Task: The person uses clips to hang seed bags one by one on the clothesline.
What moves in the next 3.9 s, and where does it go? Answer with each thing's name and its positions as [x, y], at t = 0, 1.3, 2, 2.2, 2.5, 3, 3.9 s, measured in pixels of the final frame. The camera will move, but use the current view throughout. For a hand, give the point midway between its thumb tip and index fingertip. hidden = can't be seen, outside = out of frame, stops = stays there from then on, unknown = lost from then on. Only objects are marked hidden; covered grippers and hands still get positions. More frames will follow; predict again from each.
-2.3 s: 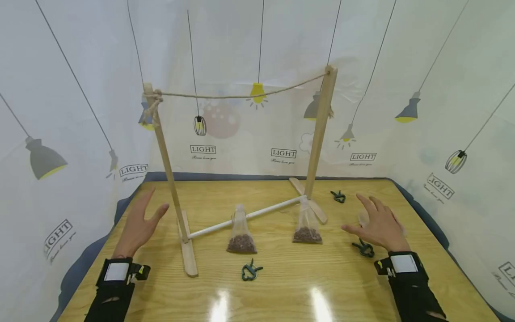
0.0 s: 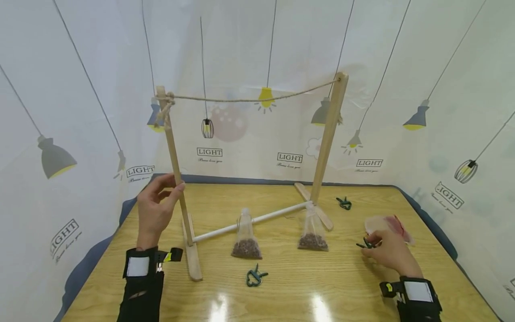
green plastic clip: [367, 244] [337, 202] [324, 202] [320, 201] [316, 202] [307, 200] [291, 207]
left hand: [186, 179] [186, 181] [180, 175] [175, 173] [181, 175] [237, 186] [280, 202]
right hand: [358, 242] [328, 200] [316, 201] [312, 200] [307, 201] [298, 200] [286, 206]

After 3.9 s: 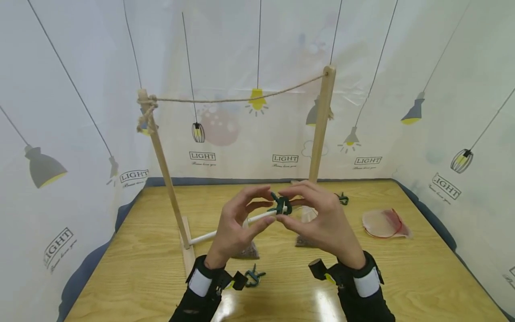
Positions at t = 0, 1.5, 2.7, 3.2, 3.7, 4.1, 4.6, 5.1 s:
green plastic clip: [281, 205] [255, 204] [230, 194] [227, 193] [225, 193] stops
mesh bag of red seeds: [386, 224] [386, 224] [386, 224] [386, 224] [386, 224] [364, 232] [367, 231] [369, 235]
left hand: [272, 200] [249, 198] [224, 189] [221, 189] [218, 188] stops
right hand: [278, 204] [288, 196] [348, 195] [360, 215] [362, 217] [365, 219] [370, 217] [370, 215]

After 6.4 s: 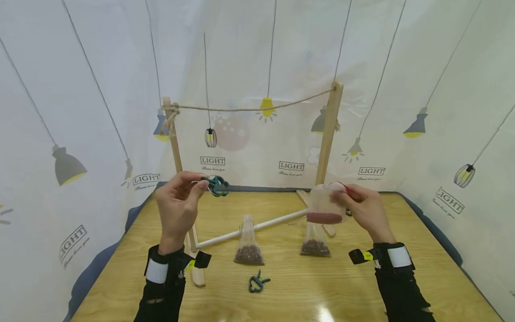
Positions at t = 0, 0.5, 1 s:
green plastic clip: [216, 185] [213, 163] [208, 120]
mesh bag of red seeds: [326, 205] [302, 191] [277, 180]
left hand: [209, 180] [204, 155] [200, 110]
right hand: [333, 189] [311, 174] [288, 161]

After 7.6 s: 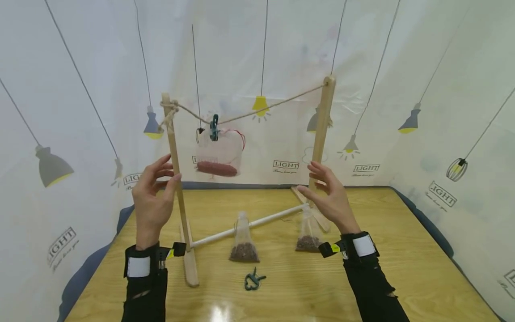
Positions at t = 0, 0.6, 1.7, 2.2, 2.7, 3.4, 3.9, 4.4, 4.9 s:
green plastic clip: [339, 204] [339, 204] [339, 204] [339, 203] [339, 203] [341, 204] [342, 200] [334, 189] [329, 183]
right hand: [304, 175] [329, 175] [337, 193] [336, 202] [336, 204] [338, 204] [337, 198] [332, 188] [326, 183]

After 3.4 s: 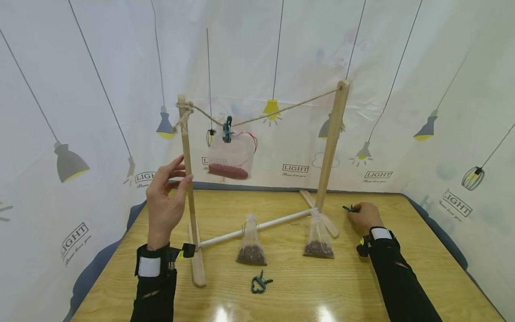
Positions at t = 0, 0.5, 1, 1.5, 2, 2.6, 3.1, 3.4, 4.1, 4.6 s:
green plastic clip: [352, 209] [353, 205] [345, 193] [341, 188] [335, 187] [323, 189] [310, 196] [300, 203] [287, 214] [286, 214]
left hand: [192, 167] [192, 167] [192, 166] [192, 166] [192, 167] [195, 168] [221, 176] [245, 187] [274, 203] [275, 207]
right hand: [347, 209] [347, 204] [342, 193] [336, 188] [328, 186] [316, 189] [302, 198] [293, 204] [281, 212] [280, 213]

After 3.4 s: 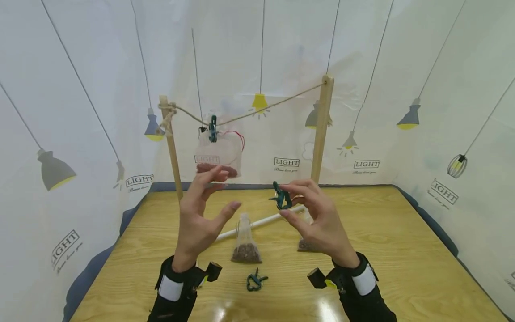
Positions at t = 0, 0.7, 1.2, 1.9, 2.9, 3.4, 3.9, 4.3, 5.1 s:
green plastic clip: [282, 197] [269, 208] [268, 209] [263, 210] [226, 191] stops
left hand: [233, 185] [262, 200] [263, 204] [257, 204] [221, 188] stops
right hand: [281, 200] [270, 208] [269, 209] [270, 208] [265, 206] [254, 219] [245, 232] [245, 236] [252, 227]

